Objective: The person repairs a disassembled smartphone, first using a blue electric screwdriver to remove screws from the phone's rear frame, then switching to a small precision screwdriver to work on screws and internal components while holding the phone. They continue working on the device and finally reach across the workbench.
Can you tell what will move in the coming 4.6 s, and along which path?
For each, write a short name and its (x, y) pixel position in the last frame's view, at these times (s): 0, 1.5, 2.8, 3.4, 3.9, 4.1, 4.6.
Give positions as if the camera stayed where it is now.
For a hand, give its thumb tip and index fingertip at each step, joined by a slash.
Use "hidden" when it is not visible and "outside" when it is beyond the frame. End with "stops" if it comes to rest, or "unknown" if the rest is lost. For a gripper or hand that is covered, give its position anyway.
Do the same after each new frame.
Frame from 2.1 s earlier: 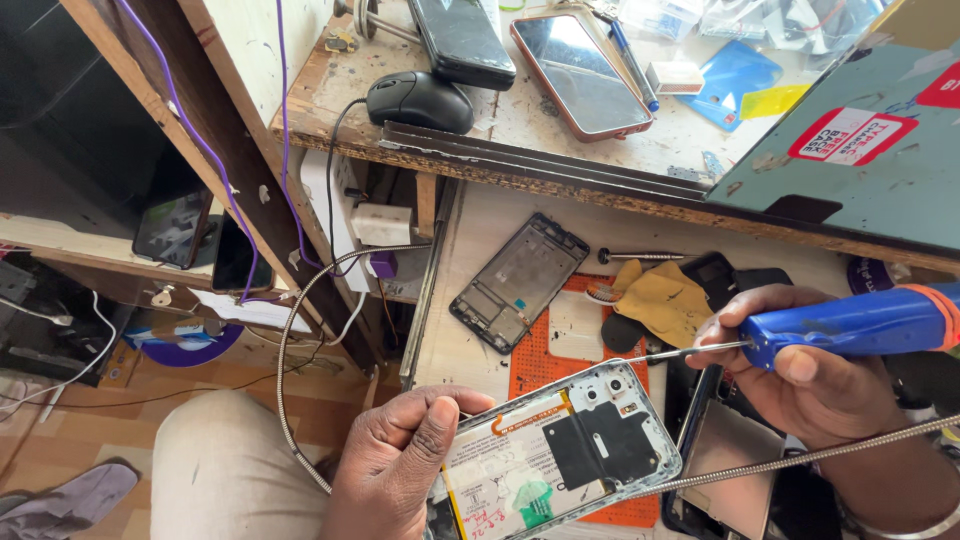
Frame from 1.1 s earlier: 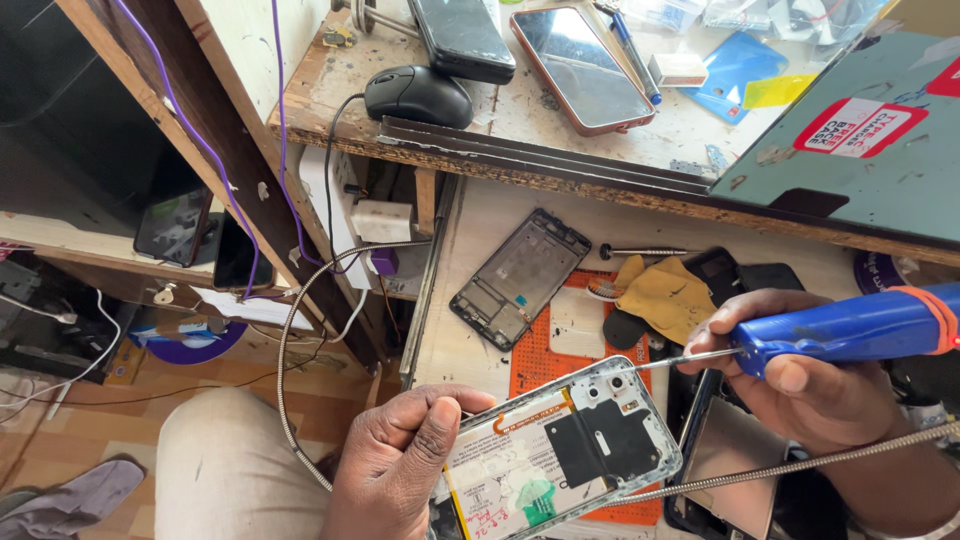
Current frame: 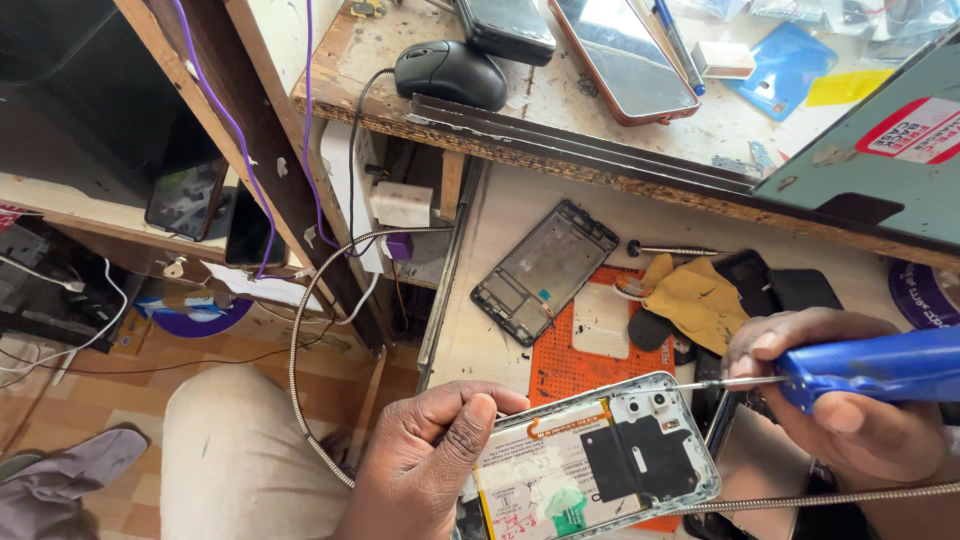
opened smartphone with exposed battery: (582, 465) (591, 474) (597, 488) (598, 490) (601, 502) (604, 504) (610, 510)
blue electric screwdriver: (873, 370) (873, 399) (854, 386) (842, 395) (829, 412) (825, 418) (805, 432)
silver metal-sheathed cable: (825, 499) (815, 534) outside outside outside outside (297, 443)
left hand: (488, 409)/(519, 418) (501, 418)/(528, 425) (499, 426)/(534, 435) (503, 427)/(537, 436) (509, 429)/(542, 438) (512, 430)/(545, 443) (512, 426)/(557, 447)
right hand: (838, 405)/(771, 350) (863, 448)/(779, 373) (798, 420)/(734, 366) (780, 433)/(722, 371) (769, 450)/(720, 382) (761, 454)/(713, 382) (731, 470)/(687, 400)

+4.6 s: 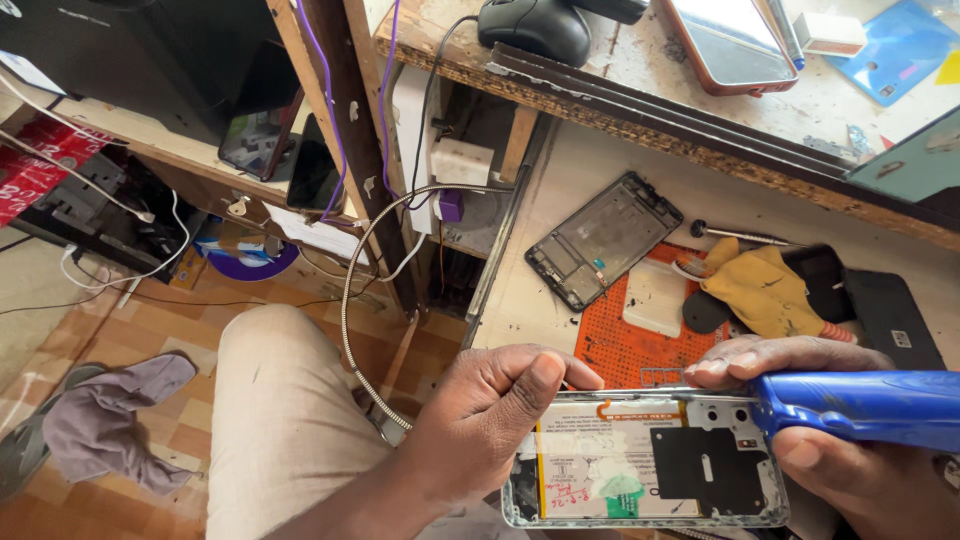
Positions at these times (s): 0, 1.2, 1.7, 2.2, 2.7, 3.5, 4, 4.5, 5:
opened smartphone with exposed battery: (645, 459) (634, 466) (639, 460) (642, 450) (636, 448) (634, 440) (621, 403) (620, 399) (622, 452)
blue electric screwdriver: (866, 408) (824, 462) (805, 499) (734, 527) (740, 529) (754, 523) (722, 496) (758, 489) (751, 493)
left hand: (556, 367)/(595, 398) (523, 351)/(598, 366) (537, 359)/(599, 387) (533, 357)/(596, 393) (538, 361)/(594, 391) (575, 386)/(593, 379) (580, 413)/(575, 330) (572, 405)/(561, 320) (580, 397)/(593, 356)
right hand: (779, 435)/(737, 368) (727, 483)/(705, 391) (711, 515)/(680, 419) (733, 527)/(709, 467) (728, 539)/(707, 461) outside/(680, 446) (704, 512)/(678, 433) (736, 504)/(728, 423) (765, 503)/(753, 442)

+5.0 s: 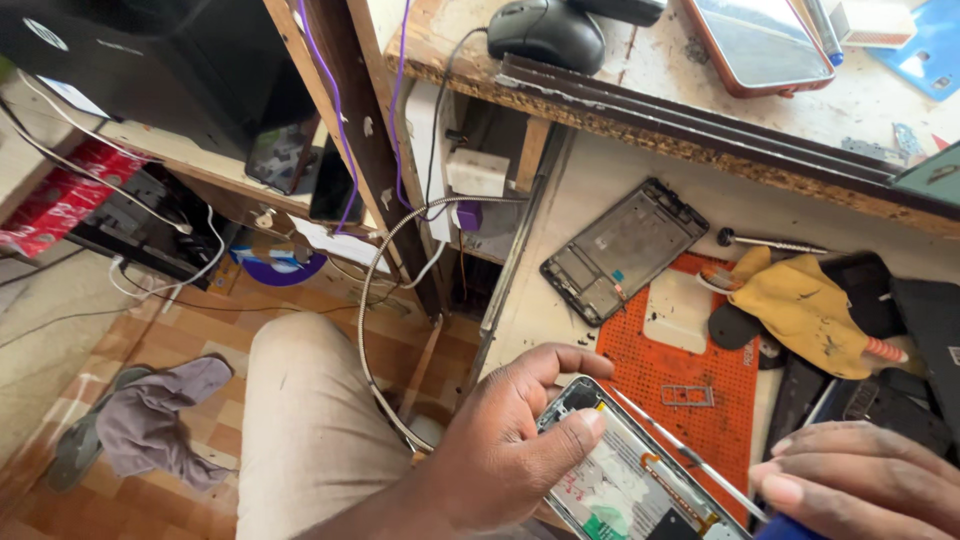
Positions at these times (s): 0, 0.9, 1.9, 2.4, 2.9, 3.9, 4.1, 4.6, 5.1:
opened smartphone with exposed battery: (638, 483) (630, 490) (608, 530) (596, 537) outside outside outside (638, 502) (609, 360)
blue electric screwdriver: (783, 530) hidden (870, 521) (858, 438) (853, 431) (846, 428) (846, 431) (927, 374) outside
left hand: (592, 422)/(608, 377) (593, 428)/(607, 393) (603, 473)/(629, 455) (600, 498)/(633, 474) (598, 517)/(636, 489) (597, 519)/(638, 495) (598, 519)/(637, 495) (567, 427)/(588, 389) (576, 422)/(565, 334)
right hand: outside/(786, 475) outside/(737, 519) (770, 525)/(766, 423) (798, 471)/(751, 397) (798, 471)/(737, 398) (777, 468)/(739, 398) (769, 466)/(732, 395) (952, 365)/(900, 331) (881, 448)/(934, 381)

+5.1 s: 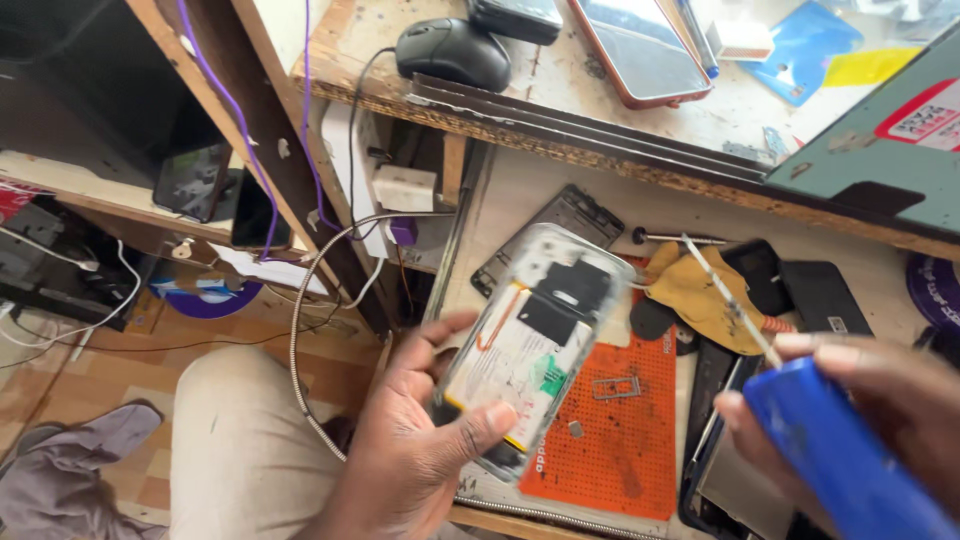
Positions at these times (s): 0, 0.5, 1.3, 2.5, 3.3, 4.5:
opened smartphone with exposed battery: (531, 351) (532, 400) (510, 402) (453, 444) (457, 470) (487, 451)
blue electric screwdriver: (840, 450) (700, 497) (745, 488) (932, 505) outside outside
silver precision screwdriver: (678, 239) (678, 239) (678, 239) (678, 239) (660, 280) (641, 510)
silver metal-sheathed cable: (295, 375) (295, 375) (295, 375) outside outside outside
left hand: (502, 414)/(491, 331) (531, 445)/(542, 379) (508, 441)/(520, 369) (462, 487)/(470, 416) (465, 510)/(467, 437) (496, 494)/(494, 408)
right hand: (767, 401)/(803, 338) (668, 506)/(711, 436) (687, 444)/(766, 393) outside/(924, 424) (726, 345)/(712, 325) (665, 427)/(689, 366)

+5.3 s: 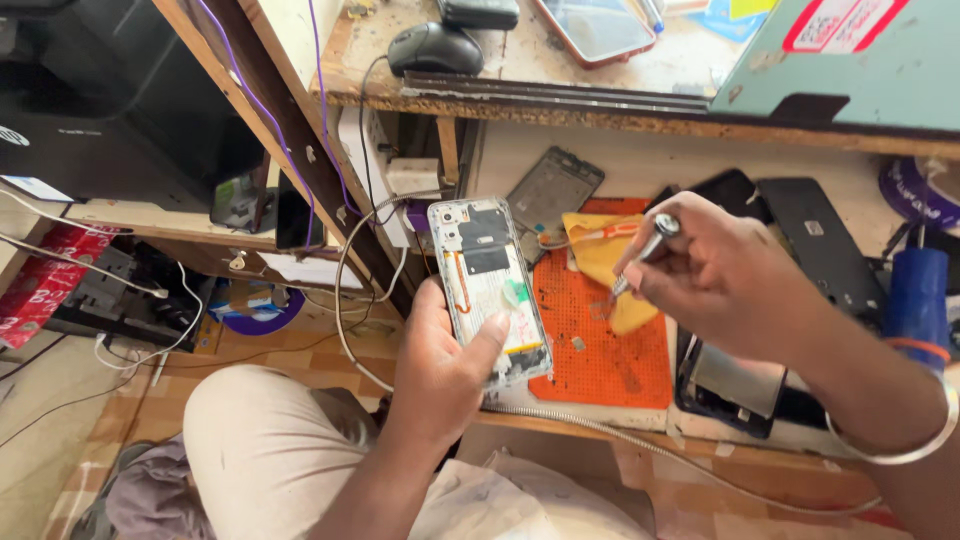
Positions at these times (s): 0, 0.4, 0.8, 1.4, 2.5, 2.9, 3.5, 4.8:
opened smartphone with exposed battery: (489, 293) (481, 284) (494, 287) (505, 288) (533, 315) (533, 316) (531, 333) (533, 336)
silver precision screwdriver: (642, 256) (614, 260) (622, 257) (612, 296) (622, 263) (615, 261) (600, 276) (603, 276)
left hand: (502, 320)/(486, 274) (489, 309)/(430, 230) (522, 332)/(515, 302) (529, 343)/(529, 330) (515, 359)/(534, 334) (511, 362)/(531, 339) (512, 372)/(520, 268) (512, 377)/(521, 272)
right hand: (637, 280)/(644, 250) (616, 280)/(610, 245) (624, 276)/(637, 233) (621, 315)/(631, 271) (620, 279)/(646, 228) (609, 279)/(630, 232) (583, 296)/(596, 241) (586, 304)/(601, 250)

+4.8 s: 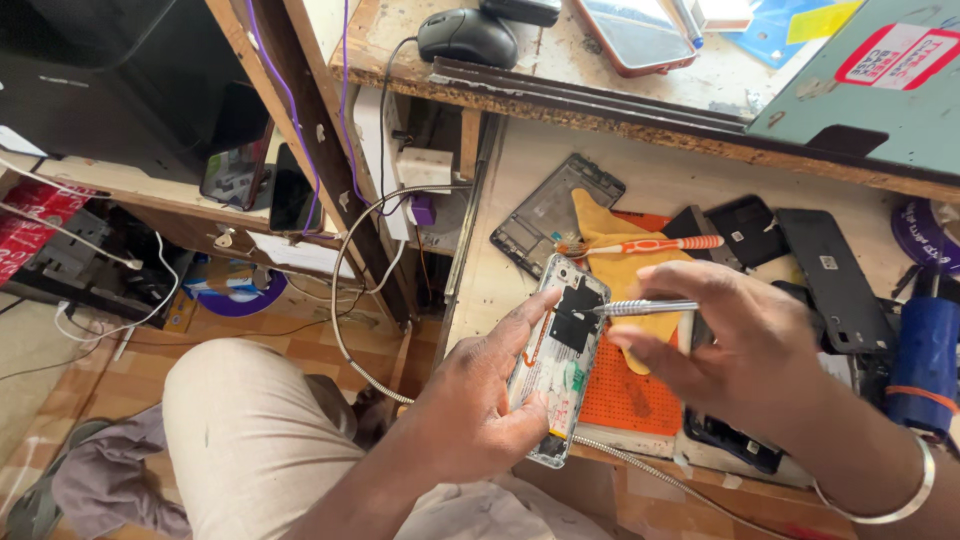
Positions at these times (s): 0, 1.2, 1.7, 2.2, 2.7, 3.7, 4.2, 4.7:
opened smartphone with exposed battery: (557, 360) (483, 296) (497, 302) (531, 313) (533, 314) (506, 288) stops
silver precision screwdriver: (648, 306) (633, 319) (649, 324) (658, 331) (655, 340) (642, 363) (624, 370) (613, 375)
left hand: (532, 404)/(547, 289) (491, 344)/(446, 249) (512, 353)/(515, 304) (552, 377)/(556, 359) (549, 383)/(547, 371) (518, 359)/(516, 284) (520, 360)/(516, 278) (516, 363)/(508, 271)
right hand: (622, 333)/(647, 277) (625, 340)/(625, 290) (640, 345)/(646, 288) (655, 354)/(670, 290) (650, 362)/(662, 302) (633, 377)/(654, 324) (610, 387)/(625, 340) (597, 401)/(607, 352)

